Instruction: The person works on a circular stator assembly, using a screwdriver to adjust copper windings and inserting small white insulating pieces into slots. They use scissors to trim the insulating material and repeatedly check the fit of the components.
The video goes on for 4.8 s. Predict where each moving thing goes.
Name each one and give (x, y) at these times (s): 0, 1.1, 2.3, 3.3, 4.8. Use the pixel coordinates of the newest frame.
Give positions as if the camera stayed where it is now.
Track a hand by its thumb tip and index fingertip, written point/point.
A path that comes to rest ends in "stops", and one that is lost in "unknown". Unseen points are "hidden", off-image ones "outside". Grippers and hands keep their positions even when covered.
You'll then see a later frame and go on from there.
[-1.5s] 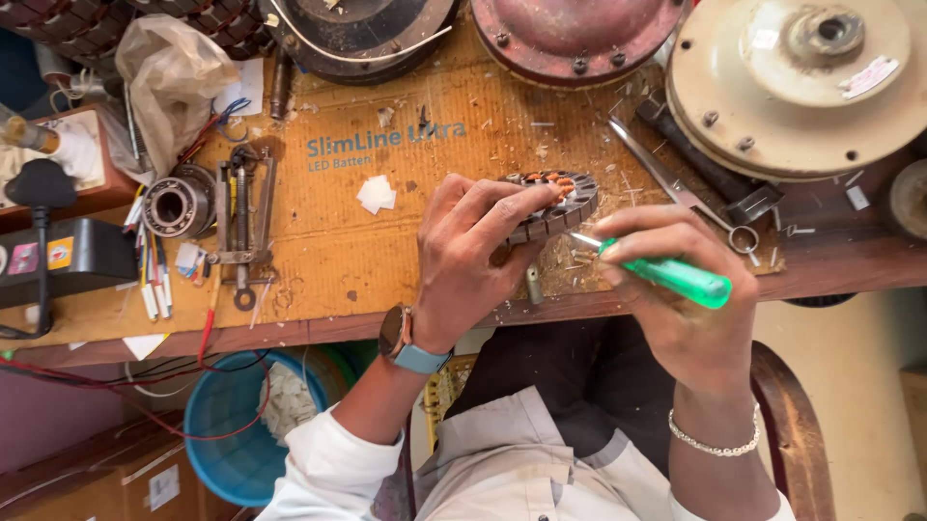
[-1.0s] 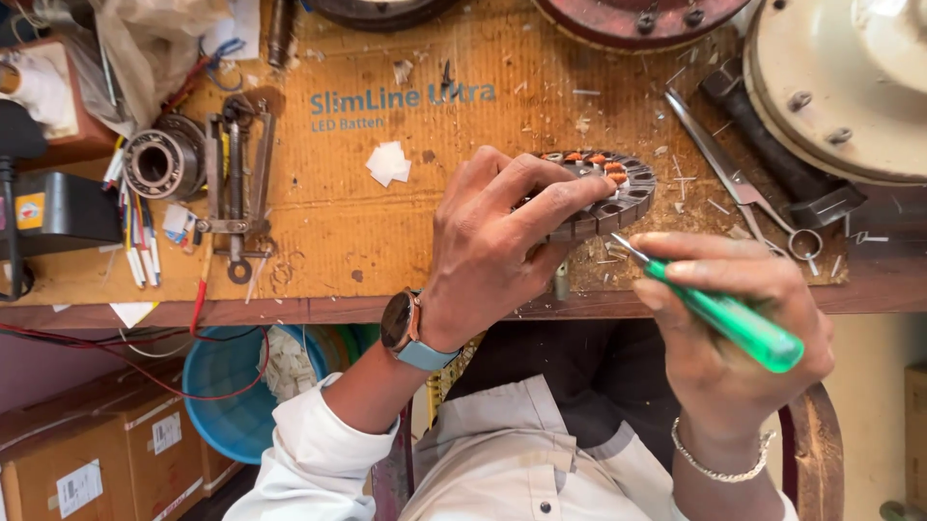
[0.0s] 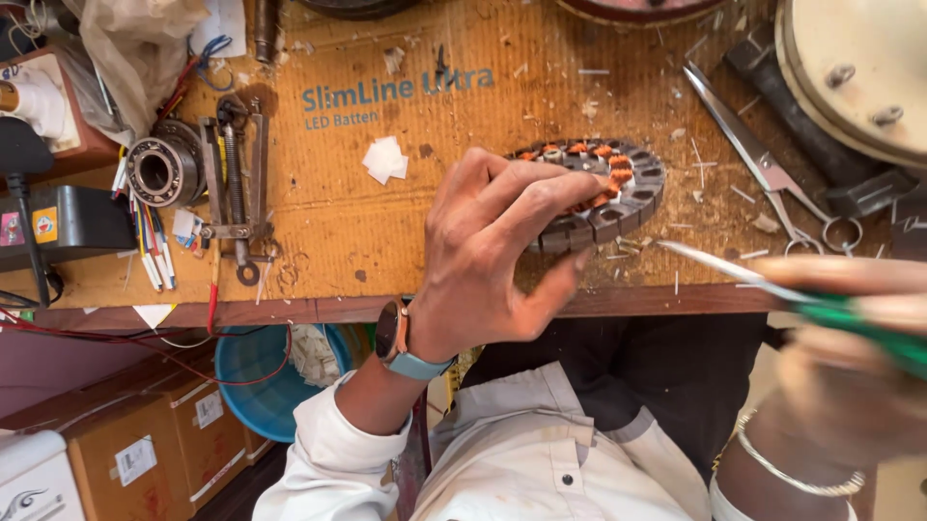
circular stator with copper windings: (579, 194) (561, 179) (566, 189) (625, 201) (645, 226)
green-handled screwdriver: (840, 313) (742, 238) (744, 210) (861, 380) (781, 372)
left hand: (573, 253)/(585, 183) (542, 254)/(597, 174) (558, 258)/(595, 185) (564, 237)/(651, 168) (630, 254)/(713, 214)
right hand: (755, 306)/(827, 290) (683, 241)/(742, 216) (669, 205)/(714, 168) (791, 340)/(815, 312) (720, 324)/(775, 314)

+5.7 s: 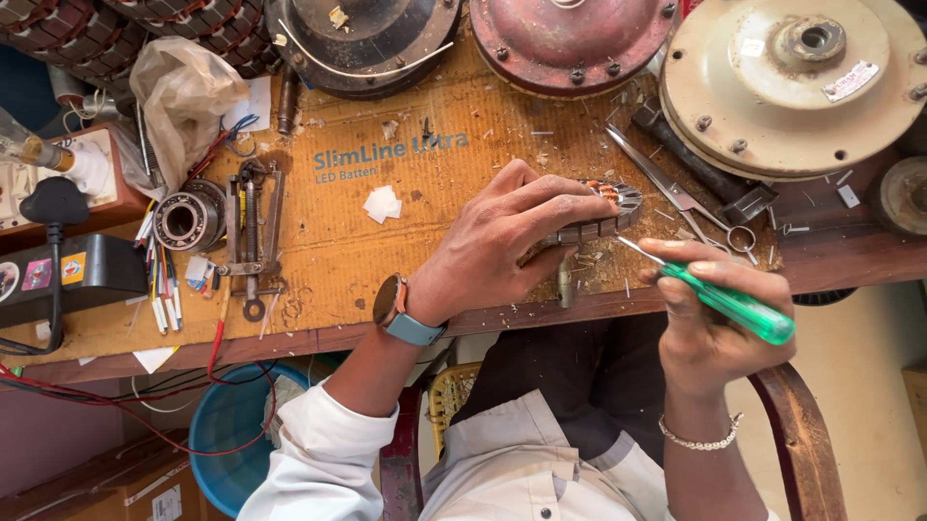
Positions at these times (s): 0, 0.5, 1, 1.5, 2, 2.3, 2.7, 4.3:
circular stator with copper windings: (579, 211) (589, 211) (553, 235) (525, 231) (531, 233) (533, 239) (523, 233) (552, 226)
green-handled screwdriver: (720, 298) (676, 322) (731, 270) (509, 159) stops
metal scissors: (681, 198) (681, 198) (681, 198) (681, 198) (681, 198) (681, 198) (681, 198) (729, 283)
left hand: (570, 253)/(613, 201) (568, 236)/(618, 200) (520, 264)/(575, 231) (508, 274)/(524, 183) (512, 267)/(521, 223) (514, 269)/(518, 225) (491, 270)/(519, 231) (430, 341)/(433, 325)
right hand: (672, 279)/(709, 261) (632, 286)/(672, 279) (685, 260)/(690, 248) (607, 209)/(602, 170) (561, 251)/(549, 193) (556, 256)/(534, 197) (551, 257)/(526, 198) (730, 371)/(742, 350)

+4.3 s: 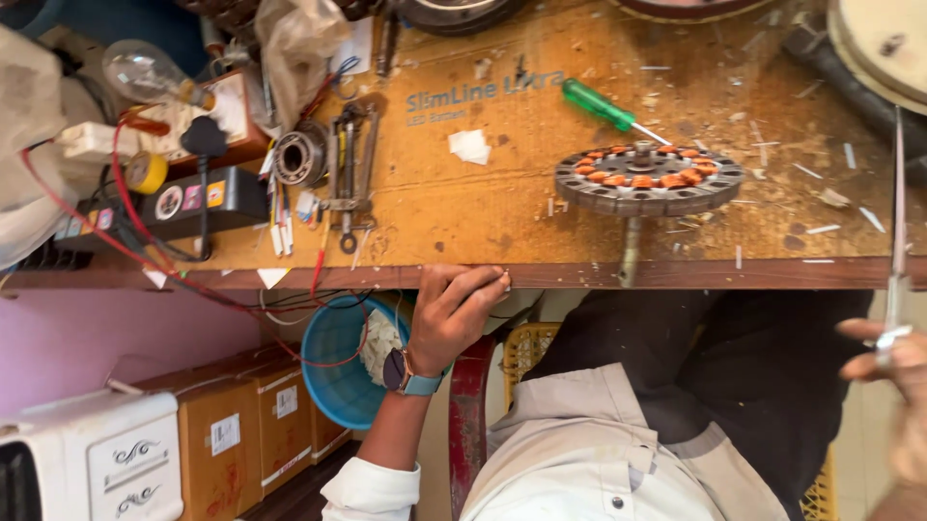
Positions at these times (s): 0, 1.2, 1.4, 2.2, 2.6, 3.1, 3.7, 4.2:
metal scissors: (898, 275) (656, 407) (681, 395) (659, 409) (668, 414) (676, 408) (673, 407) (684, 405)
small white insulating piece: hidden (665, 327) (666, 336) (684, 343) (686, 341) (678, 335) stops
left hand: (500, 294)/(504, 279) (654, 325)/(658, 313) (655, 327)/(661, 314) (677, 332)/(676, 328) (678, 333)/(680, 328) (670, 327)/(672, 320) stops
right hand: (872, 383)/(898, 361) (651, 457)/(637, 411) (650, 473)/(641, 403) (645, 491)/(628, 409) (643, 491)/(631, 413) (643, 492)/(633, 414) (636, 476)/(638, 430) (656, 477)/(661, 460)

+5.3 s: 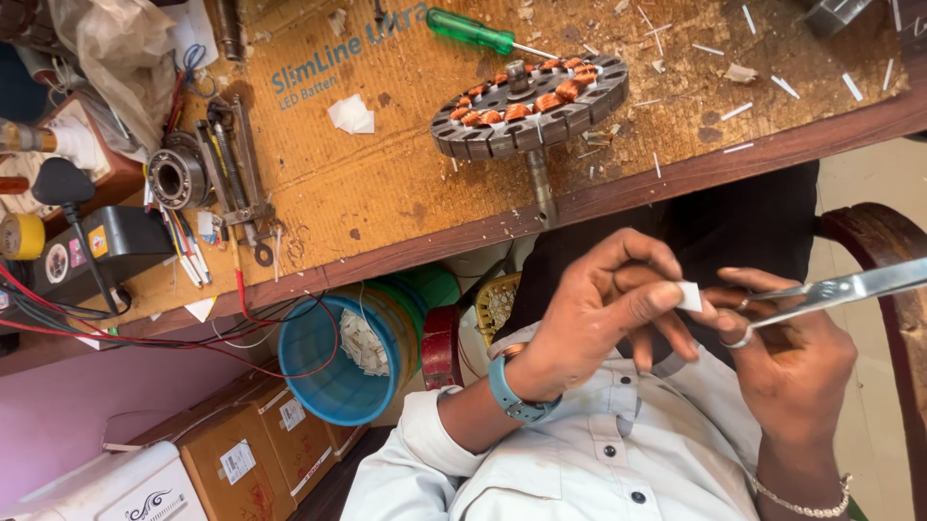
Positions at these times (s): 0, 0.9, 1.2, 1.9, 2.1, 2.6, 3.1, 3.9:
metal scissors: (826, 294) (678, 321) (677, 320) (669, 321) (708, 298) (784, 52) (770, 28) (770, 28)
small white insulating piece: (688, 297) (668, 257) (662, 253) (643, 237) (649, 247) (681, 308) (647, 245) (670, 255)
left hand: (662, 284)/(674, 265) (652, 253)/(656, 242) (650, 249)/(655, 242) (628, 229)/(633, 222) (629, 248)/(634, 241) (662, 302)/(672, 290) (632, 245)/(630, 242) (648, 257)/(652, 246)
right hand: (715, 306)/(734, 276) (655, 420)/(641, 348) (652, 411)/(643, 355) (661, 401)/(659, 374) (690, 361)/(690, 320) (841, 130)/(880, 80) (663, 263)/(669, 229) (688, 260)/(693, 234)

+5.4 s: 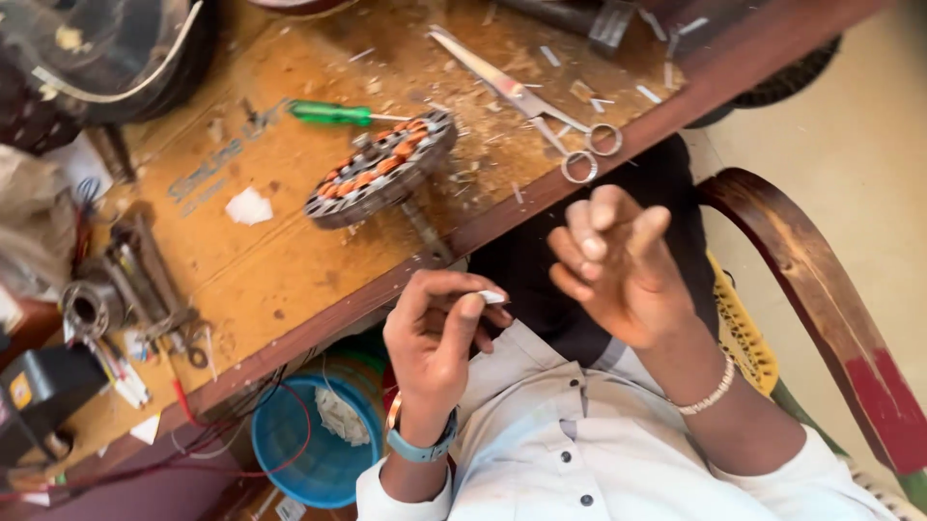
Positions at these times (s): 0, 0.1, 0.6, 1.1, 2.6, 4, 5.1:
circular stator with copper windings: (380, 169) (380, 169) (380, 169) (380, 169) (380, 169) (378, 168) (354, 160)
small white insulating piece: (491, 297) (496, 301) (507, 285) (502, 303) (471, 311) (534, 267) (393, 192)
left hand: (473, 294)/(476, 290) (478, 298)/(481, 293) (499, 291)/(489, 286) (497, 304)/(498, 295) (472, 322)/(455, 306) (405, 215)/(378, 150) (362, 176)/(342, 121)
right hand: (662, 214)/(602, 230) (663, 208)/(601, 235) (518, 296)/(515, 277) (510, 312)/(517, 298) (491, 313)/(486, 294) (543, 264)/(537, 244) (397, 171)/(402, 167)

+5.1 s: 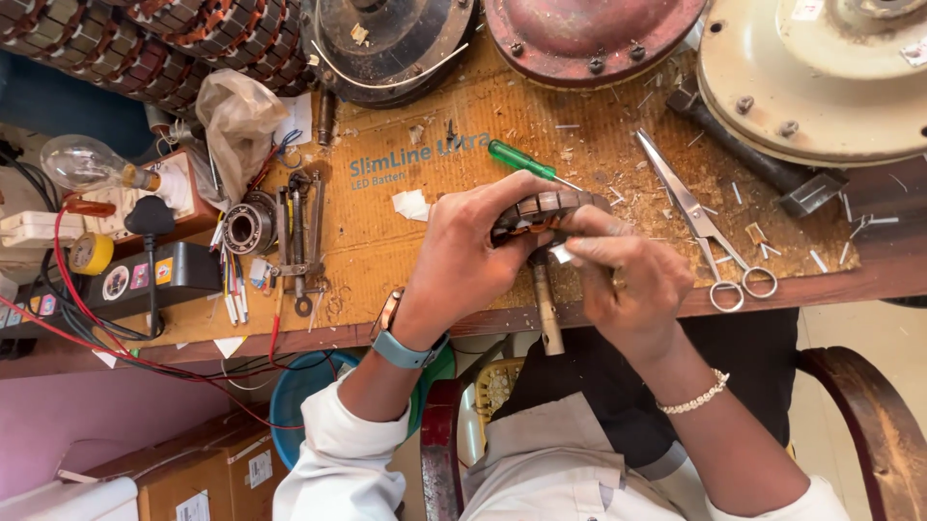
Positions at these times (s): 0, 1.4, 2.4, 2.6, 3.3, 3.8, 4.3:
circular stator with copper windings: (546, 216) (536, 214) (552, 215) (555, 209) (568, 221) stops
small white insulating piece: (561, 253) (578, 231) (584, 236) (596, 240) (652, 259) (589, 249) (570, 230)
left hand: (544, 230)/(558, 185) (552, 241)/(549, 207) (530, 250)/(532, 214) (530, 249)/(527, 218) (541, 258)/(543, 223) (543, 254)/(537, 227) (541, 255)/(535, 226)
right hand: (569, 237)/(584, 238) (583, 226)/(599, 223) (596, 246)/(610, 223) (601, 247)/(608, 231) (661, 255)/(656, 248) (594, 244)/(603, 242) (583, 239)/(584, 233)

